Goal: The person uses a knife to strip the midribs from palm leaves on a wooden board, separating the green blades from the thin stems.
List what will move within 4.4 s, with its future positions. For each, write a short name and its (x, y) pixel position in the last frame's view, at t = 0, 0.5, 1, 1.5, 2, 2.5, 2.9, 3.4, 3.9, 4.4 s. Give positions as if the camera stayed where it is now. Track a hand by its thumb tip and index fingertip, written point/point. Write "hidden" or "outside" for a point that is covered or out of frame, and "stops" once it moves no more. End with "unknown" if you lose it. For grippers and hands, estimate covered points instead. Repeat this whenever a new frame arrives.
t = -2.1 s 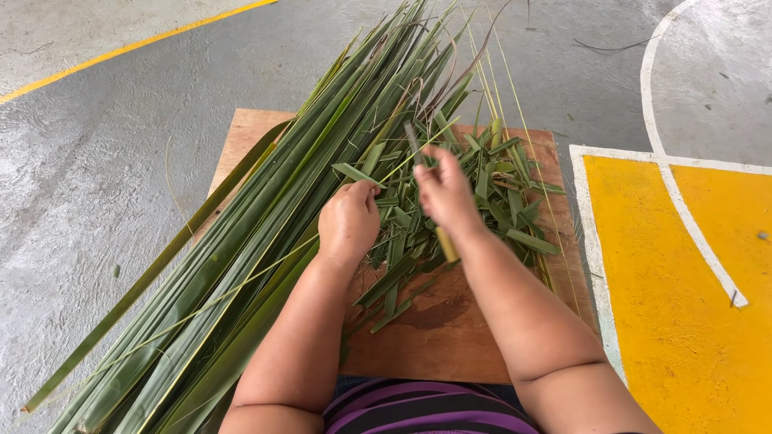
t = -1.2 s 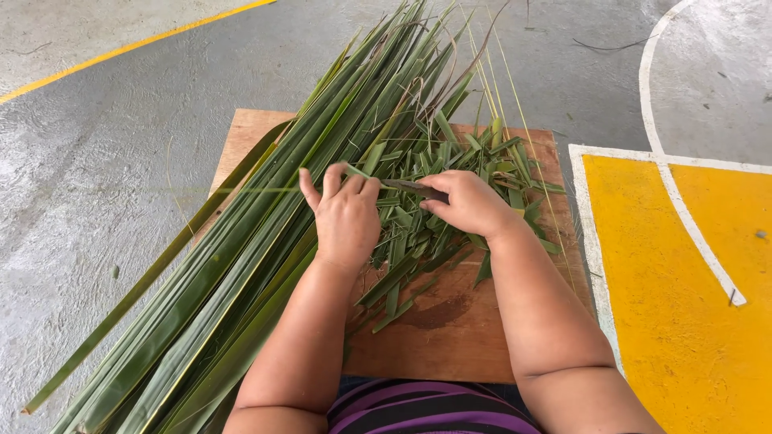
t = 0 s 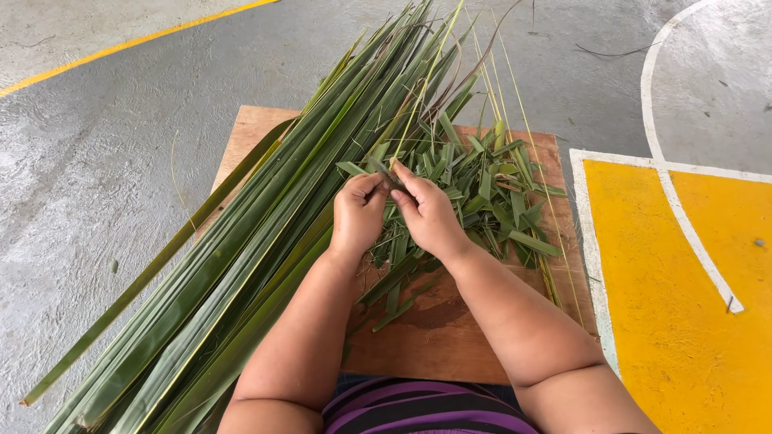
knife with yellow and black handle: (413, 209) (472, 176) (459, 180) (515, 165) (427, 194) (484, 175) (490, 171) (428, 203) (443, 190) (446, 188)
thin palm midrib: (416, 108) (478, 110) (473, 111) (496, 139) (460, 113) (488, 131) (467, 146) (407, 180) (407, 189) (402, 192)
left hand: (386, 185)/(390, 176) (401, 198)/(404, 192) (399, 200)/(402, 192) (398, 213)/(402, 206) (388, 194)/(391, 187) (395, 208)/(399, 199) (388, 199)/(390, 189) (394, 196)/(394, 190) (399, 202)/(401, 200) (394, 200)/(397, 199)
right hand: (393, 194)/(393, 160) (460, 149)/(462, 125) (451, 154)/(453, 129) (519, 134)/(524, 113) (420, 169)/(423, 149) (490, 139)/(489, 125) (502, 133)/(504, 119) (430, 169)/(430, 150) (444, 161)/(448, 141) (445, 157)/(445, 139)

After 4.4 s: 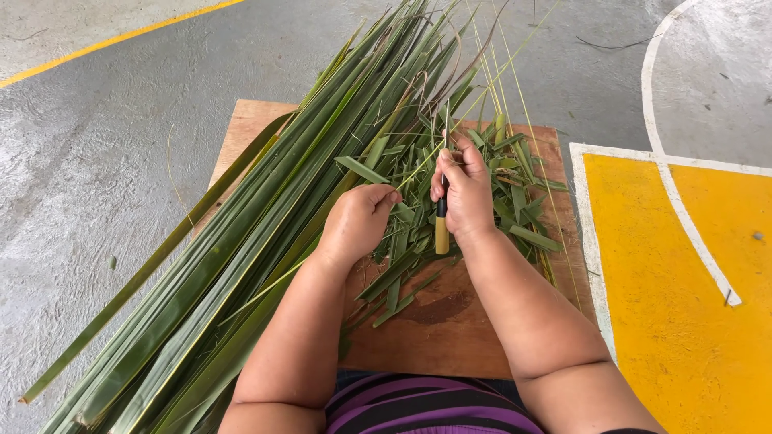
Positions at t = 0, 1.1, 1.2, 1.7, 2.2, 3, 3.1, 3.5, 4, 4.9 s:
knife with yellow and black handle: (444, 183) (438, 186) (421, 195) (430, 191) (422, 192) (409, 204) (418, 198) (460, 175) (421, 194) (464, 172)
thin palm midrib: (401, 187) (389, 181) (387, 186) (390, 189) (379, 196) (374, 198) (374, 201) (379, 210) (371, 210) (378, 212)
left hand: (392, 195)/(395, 195) (379, 194)/(380, 188) (382, 196)/(384, 190) (392, 195)/(389, 178) (384, 195)/(389, 193) (382, 191)/(383, 189) (384, 193)/(386, 190) (389, 201)/(392, 201) (391, 195)/(393, 191) (393, 200)/(395, 201)
right hand: (444, 152)/(443, 133) (438, 152)/(437, 141) (422, 162)/(420, 148) (430, 161)/(423, 154) (411, 172)/(404, 164) (397, 180)/(397, 170) (408, 171)/(407, 165) (460, 140)/(459, 141) (416, 166)/(415, 156) (467, 138)/(467, 140)

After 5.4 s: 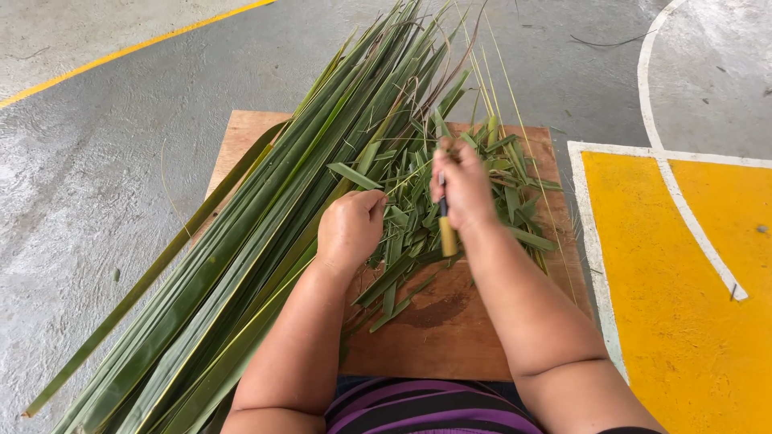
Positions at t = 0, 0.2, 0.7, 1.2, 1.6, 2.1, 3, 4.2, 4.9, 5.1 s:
knife with yellow and black handle: (443, 189) (423, 195) (424, 196) (476, 174) (527, 161) (460, 197) (419, 204) (556, 220) (458, 173) (441, 164)
thin palm midrib: (368, 211) (366, 205) (365, 205) (370, 209) (362, 204) (375, 202) (471, 142) (548, 245) hidden hidden
left hand: (382, 200)/(384, 199) (376, 197)/(380, 193) (376, 196)/(380, 194) (382, 200)/(384, 197) (375, 199)/(377, 197) (388, 192)/(387, 188) (382, 189)/(378, 195) (394, 194)/(371, 165) (341, 201)/(339, 200) (341, 201)/(342, 199)
right hand: (441, 151)/(442, 151) (429, 161)/(440, 157) (422, 161)/(422, 156) (485, 131)/(484, 128) (547, 117)/(543, 118) (444, 157)/(444, 148) (415, 173)/(401, 168) (541, 227)/(546, 218) (460, 128)/(454, 118) (433, 156)/(440, 134)

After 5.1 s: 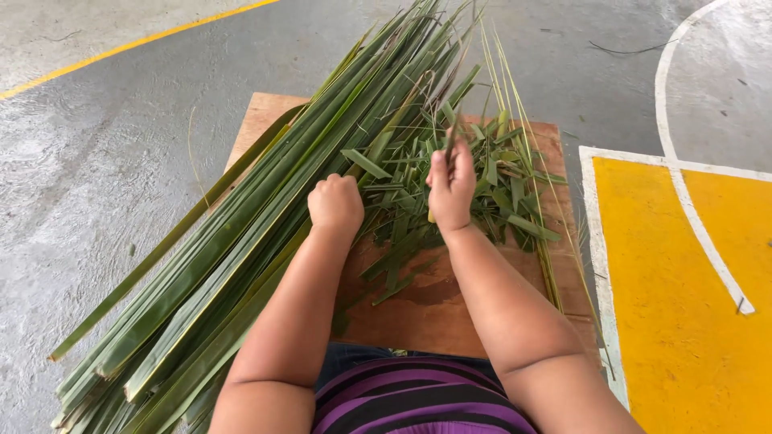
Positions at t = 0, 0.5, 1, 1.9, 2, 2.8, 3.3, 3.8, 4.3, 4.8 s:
knife with yellow and black handle: (445, 163) (433, 174) (400, 186) (418, 180) (421, 180) (378, 220) (385, 214) (426, 186) (457, 171) (484, 160)
palm leaf with dry brown tip: (314, 223) (227, 179) (287, 225) (298, 253) (299, 252) (288, 264) (291, 263) (292, 263) (285, 260) (270, 259)
left hand: (346, 196)/(347, 194) (270, 120)/(271, 115) (295, 223)/(299, 202) (367, 183)/(366, 181) (367, 185)/(367, 183) (353, 188)/(354, 183) (360, 189)/(360, 184) (364, 191)/(365, 188) (367, 196)/(367, 189) (336, 182)/(337, 181)
right hand: (438, 154)/(446, 134) (440, 147)/(436, 126) (394, 160)/(383, 144) (411, 166)/(411, 142) (415, 161)/(413, 137) (360, 206)/(358, 185) (369, 204)/(361, 187) (419, 166)/(416, 157) (456, 145)/(456, 126) (487, 137)/(491, 118)

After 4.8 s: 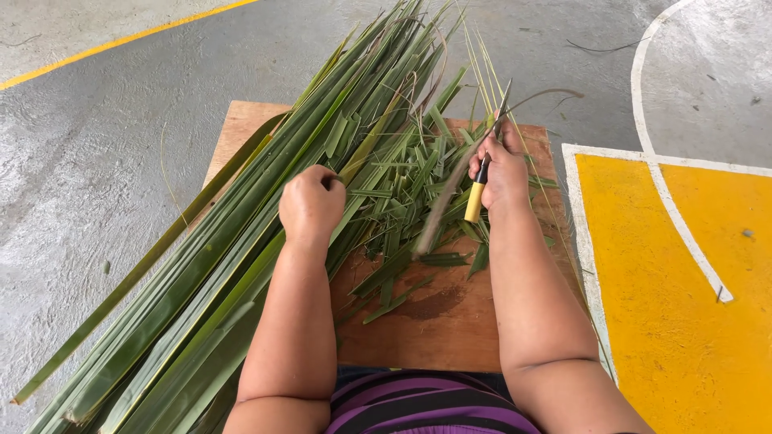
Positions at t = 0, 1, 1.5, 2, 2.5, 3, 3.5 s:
knife with yellow and black handle: (487, 157) (489, 169) (418, 190) (451, 196) (443, 177) (452, 194) (459, 172)
palm leaf with dry brown tip: (271, 263) (268, 262) (298, 266) (296, 267) (302, 270) (296, 261) (303, 266)
left hand: (337, 182)/(337, 180) (315, 174)/(312, 170) (410, 202)/(364, 164) (371, 180)/(365, 192) (394, 202)/(384, 207) (373, 183)/(361, 187) (380, 191)/(379, 184)
right hand: (491, 133)/(494, 114) (476, 170)/(484, 147) (408, 186)/(403, 154) (432, 178)/(416, 164) (431, 159)/(434, 139) (435, 174)/(422, 151) (455, 142)/(447, 127)

